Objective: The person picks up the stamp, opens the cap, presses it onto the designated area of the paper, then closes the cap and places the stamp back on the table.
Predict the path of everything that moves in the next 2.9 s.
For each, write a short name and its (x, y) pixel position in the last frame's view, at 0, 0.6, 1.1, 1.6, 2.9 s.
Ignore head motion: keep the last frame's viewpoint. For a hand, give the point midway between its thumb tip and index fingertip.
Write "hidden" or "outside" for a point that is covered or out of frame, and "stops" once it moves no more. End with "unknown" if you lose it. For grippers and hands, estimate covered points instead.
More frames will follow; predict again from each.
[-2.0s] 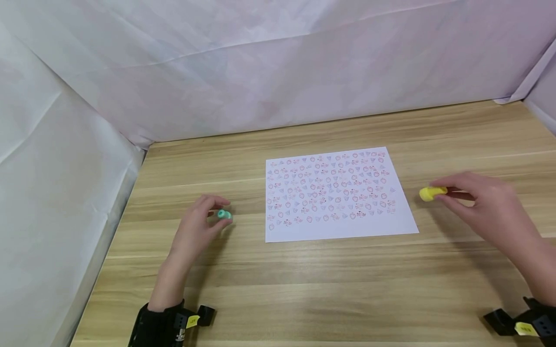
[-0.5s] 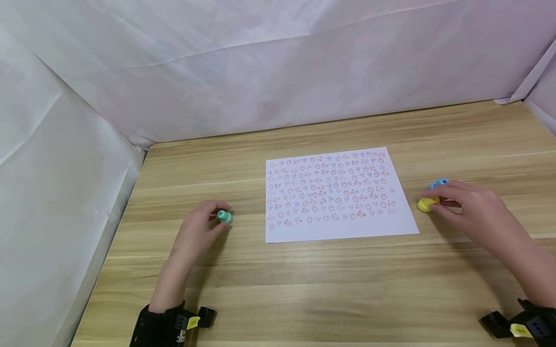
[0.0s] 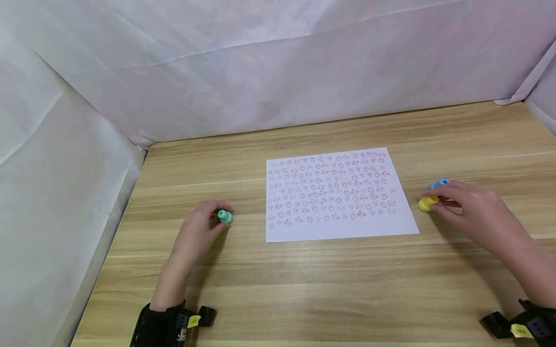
mint green stamp: (224, 216) (224, 214) (224, 211) (226, 208) (255, 201)
mint green stamp cap: (228, 220) (229, 218) (229, 215) (231, 212) (250, 204)
left hand: (228, 218) (228, 216) (227, 214) (229, 211) (255, 205)
right hand: (431, 205) (435, 202) (437, 200) (433, 196) (409, 195)

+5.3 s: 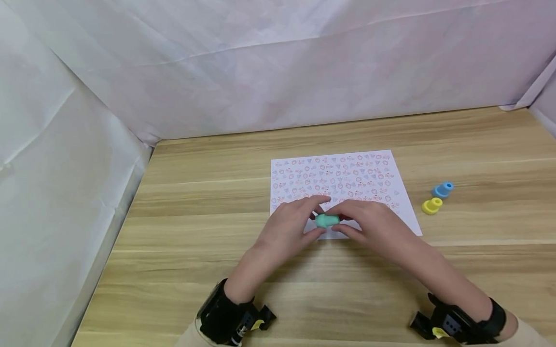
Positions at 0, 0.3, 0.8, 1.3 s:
mint green stamp: (329, 221) (332, 218) (334, 216) (345, 210)
right hand: (331, 225) (332, 223) (334, 221) (347, 215)

